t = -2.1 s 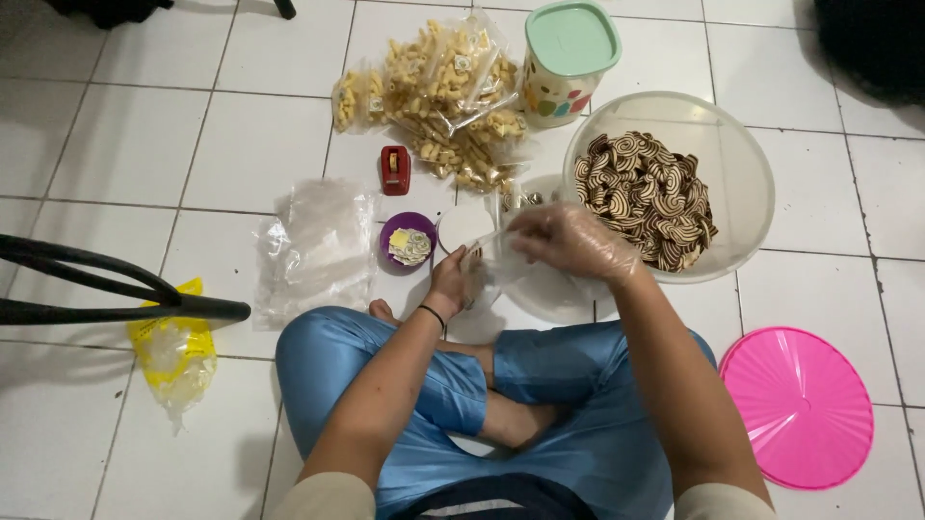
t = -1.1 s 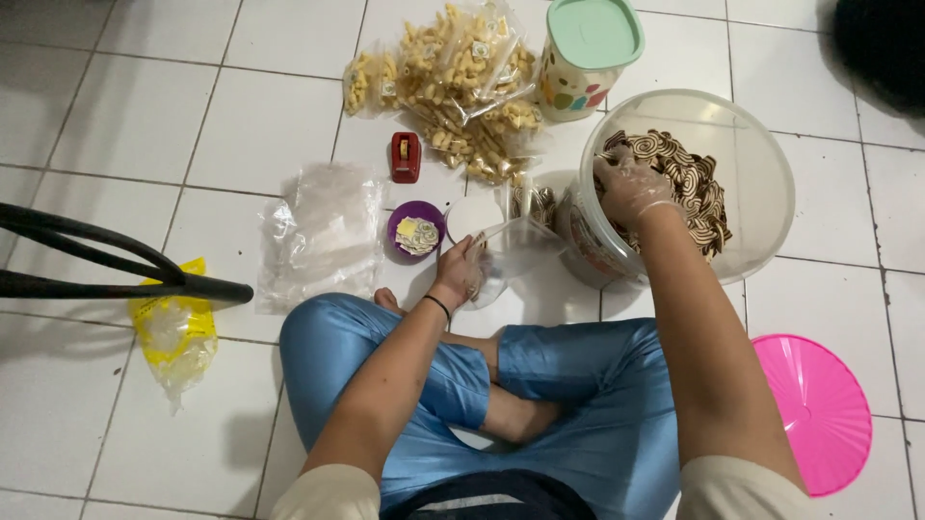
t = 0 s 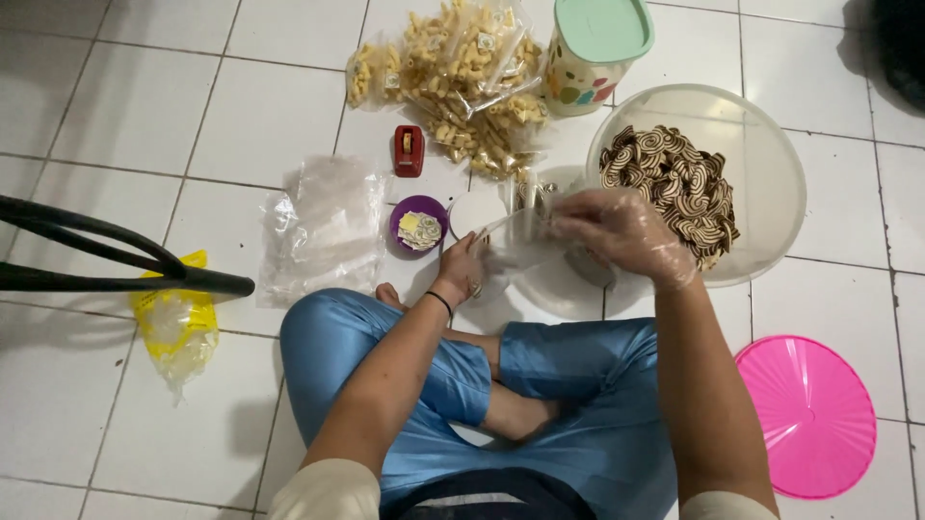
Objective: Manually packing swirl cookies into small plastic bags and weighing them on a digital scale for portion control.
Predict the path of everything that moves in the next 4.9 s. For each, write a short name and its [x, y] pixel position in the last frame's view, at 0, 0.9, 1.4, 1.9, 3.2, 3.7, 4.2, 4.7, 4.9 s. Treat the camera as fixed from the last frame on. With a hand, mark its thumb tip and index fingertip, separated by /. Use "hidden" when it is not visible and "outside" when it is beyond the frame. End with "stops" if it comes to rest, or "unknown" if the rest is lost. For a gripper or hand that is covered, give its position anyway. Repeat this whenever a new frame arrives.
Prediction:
clear plastic bag of swirl cookies: [507, 250] [502, 251] [502, 260] [506, 257] [502, 222] [484, 220] stops
left hand: [468, 232]/[483, 236] [481, 240]/[485, 245] [469, 237]/[485, 247] [472, 230]/[484, 253] [437, 230]/[438, 232] [441, 233]/[443, 232] [450, 233]/[448, 233] [442, 241]/[444, 243] [444, 241]/[444, 243]
right hand: [555, 237]/[554, 218] [620, 210]/[623, 207] [546, 253]/[531, 242] [611, 218]/[622, 209] [515, 198]/[521, 201] [525, 197]/[548, 174] [526, 257]/[525, 246] [526, 265]/[526, 257] [525, 268]/[524, 260]

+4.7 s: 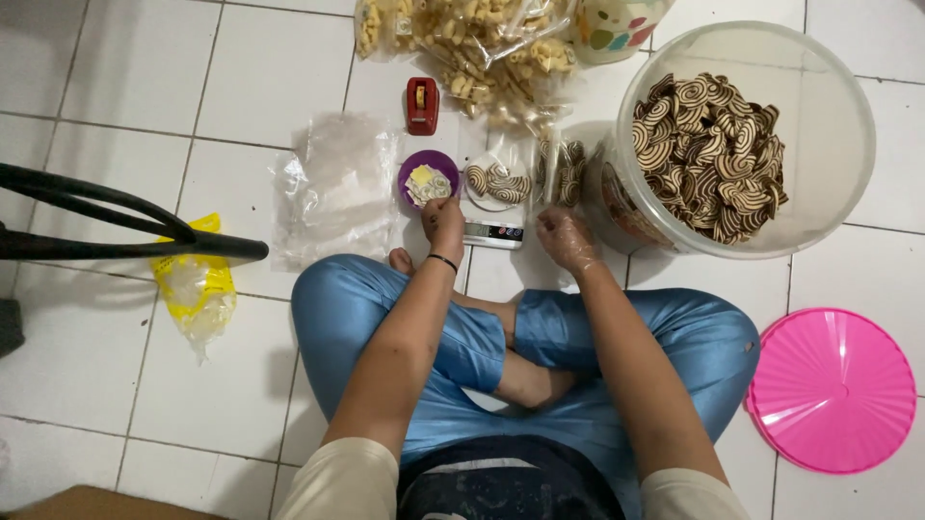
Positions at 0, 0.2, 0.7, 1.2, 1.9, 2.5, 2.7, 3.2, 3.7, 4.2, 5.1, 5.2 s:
clear plastic bag of swirl cookies: [499, 176] [499, 176] [499, 176] [488, 177] [492, 205] [494, 201] [493, 200] [499, 204] [444, 150] [388, 129] [410, 132] [410, 133]
left hand: [452, 200]/[454, 202] [453, 201]/[454, 202] [474, 200]/[470, 200] [471, 193]/[470, 204] [455, 175]/[466, 187] [451, 177]/[467, 190] [449, 179]/[465, 192] [463, 175]/[483, 189] [375, 139]/[400, 139] [319, 145]/[344, 136] [333, 142]/[359, 137] [335, 140]/[361, 136]
right hand: [540, 228]/[540, 219] [539, 231]/[538, 222] [521, 174]/[544, 160] [510, 171]/[511, 170] [571, 193]/[543, 191] [525, 240]/[525, 221] [524, 237]/[535, 250] [505, 258]/[518, 232] [488, 192]/[502, 141] [439, 193]/[431, 191] [425, 171]/[427, 169] [433, 169]/[435, 167]

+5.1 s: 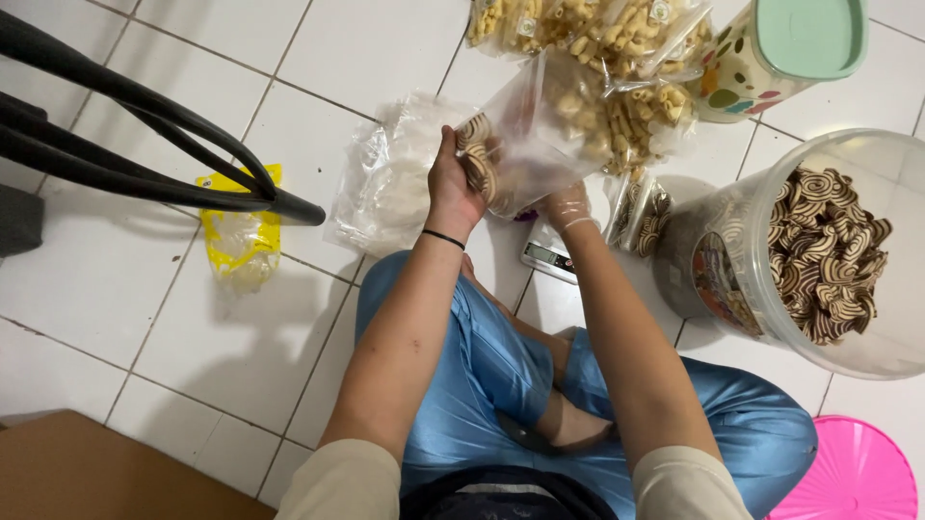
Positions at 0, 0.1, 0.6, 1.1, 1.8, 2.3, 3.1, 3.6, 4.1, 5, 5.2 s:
clear plastic bag of swirl cookies: [520, 140] [520, 141] [517, 163] [558, 209] [564, 232] [583, 231] [619, 228] [630, 225] [599, 258] [587, 255] [584, 259]
left hand: [441, 129]/[469, 132] [442, 127]/[470, 130] [449, 137]/[477, 141] [500, 162]/[522, 178] [529, 185]/[549, 197] [538, 195]/[555, 214] [602, 245]/[599, 224] [603, 243]/[609, 214] [602, 219]/[606, 227] [593, 205]/[581, 212] [591, 204]/[576, 215]
right hand: [521, 182]/[522, 180] [528, 183]/[530, 181] [594, 198]/[597, 192] [629, 231]/[636, 219] [563, 237]/[568, 232] [650, 231]/[636, 217] [686, 200]/[674, 228] [691, 234]/[669, 224] [635, 265]/[637, 259] [612, 255]/[608, 249] [603, 266]/[596, 259]

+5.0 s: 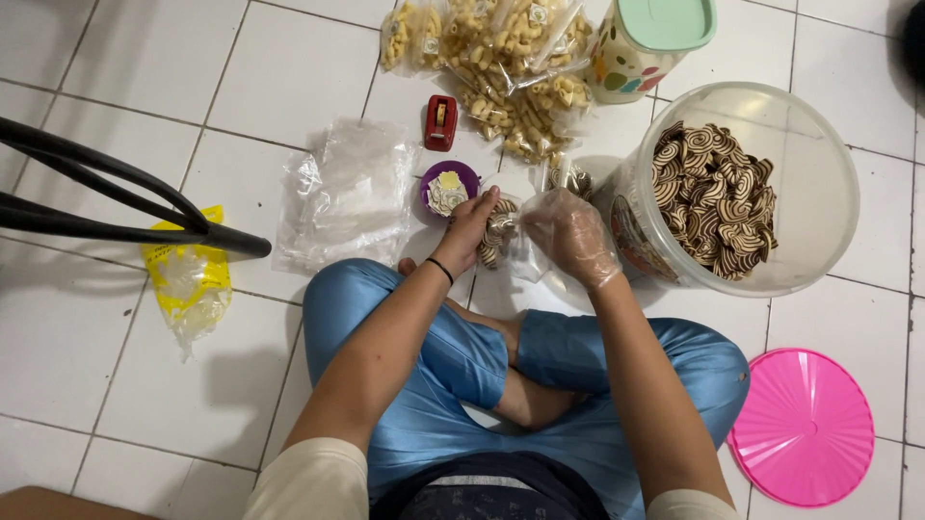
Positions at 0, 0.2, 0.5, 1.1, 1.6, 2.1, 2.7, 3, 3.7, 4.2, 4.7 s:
clear plastic bag of swirl cookies: [510, 234] [507, 237] [507, 245] [515, 230] [536, 207] [538, 226] [522, 231] [521, 239] [517, 242] [519, 254] [508, 254]
left hand: [503, 186]/[501, 199] [502, 186]/[499, 204] [499, 196]/[506, 217] [499, 196]/[510, 222] [535, 239]/[528, 210] [514, 217]/[522, 221] [508, 207]/[515, 219] [514, 214]/[505, 214] [492, 199]/[499, 209] stops
right hand: [530, 229]/[526, 224] [521, 238]/[512, 232] [513, 242]/[516, 248] [546, 206]/[537, 194] [576, 174]/[566, 194] [593, 185]/[630, 154] [543, 250]/[553, 221] [541, 241]/[545, 239] [531, 250]/[536, 240] [544, 239]/[544, 240] [520, 260]/[522, 259]

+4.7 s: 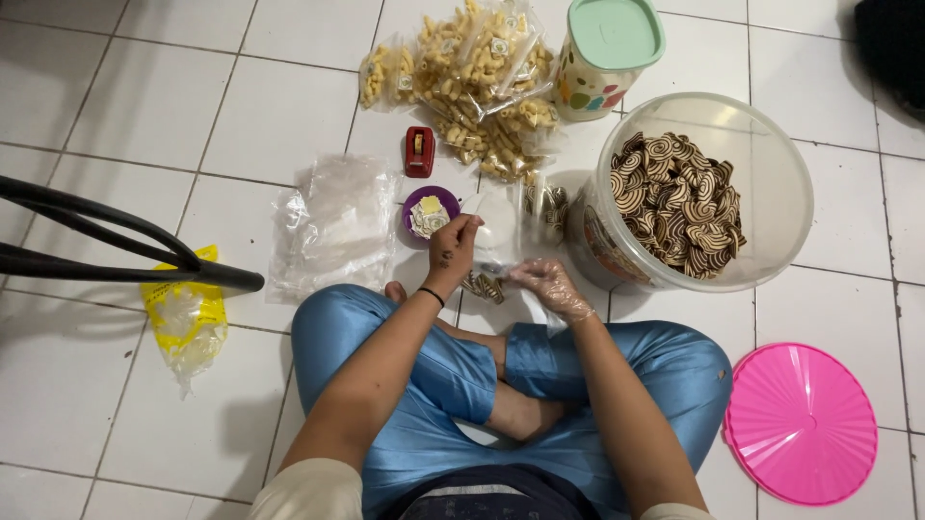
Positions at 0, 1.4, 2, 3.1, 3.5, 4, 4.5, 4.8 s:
clear plastic bag of swirl cookies: [490, 270] [505, 264] [506, 270] [518, 269] [517, 262] [508, 267] stops
left hand: [473, 215]/[482, 227] [479, 236]/[487, 233] [480, 241]/[468, 235] [482, 232]/[494, 238] [492, 239]/[495, 251] [496, 244]/[496, 241] [475, 225]/[487, 232] [497, 252]/[494, 246]
right hand: [502, 275]/[504, 274] [538, 252]/[533, 253] [527, 254]/[528, 254] [529, 264]/[535, 262] [525, 250]/[527, 250] [518, 256]/[518, 254] stops

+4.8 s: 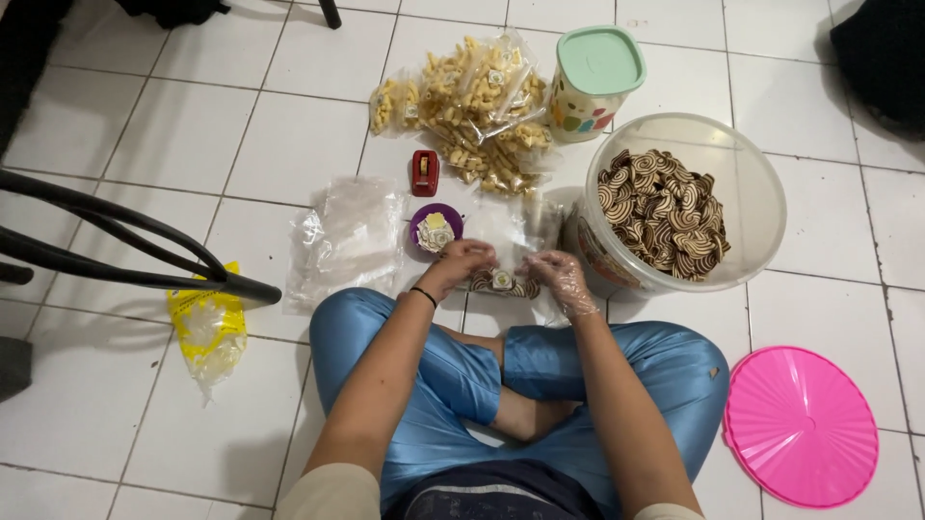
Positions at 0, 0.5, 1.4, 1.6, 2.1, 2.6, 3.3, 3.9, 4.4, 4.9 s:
left hand: [495, 253]/[493, 248] [486, 261]/[484, 252] [483, 242]/[489, 239] [482, 242]/[488, 239] [479, 248]/[487, 239] [485, 250]/[486, 242] [481, 249]/[481, 244] [495, 269]/[496, 251] [486, 255]/[491, 251] [473, 246]/[484, 237]
right hand: [518, 256]/[520, 255] [529, 252]/[531, 250] [530, 251]/[535, 249] [535, 246]/[539, 243] [528, 255]/[529, 242] [539, 250]/[535, 248] [529, 254]/[531, 252] [514, 269]/[514, 265] [514, 261]/[514, 258] [531, 252]/[532, 242]

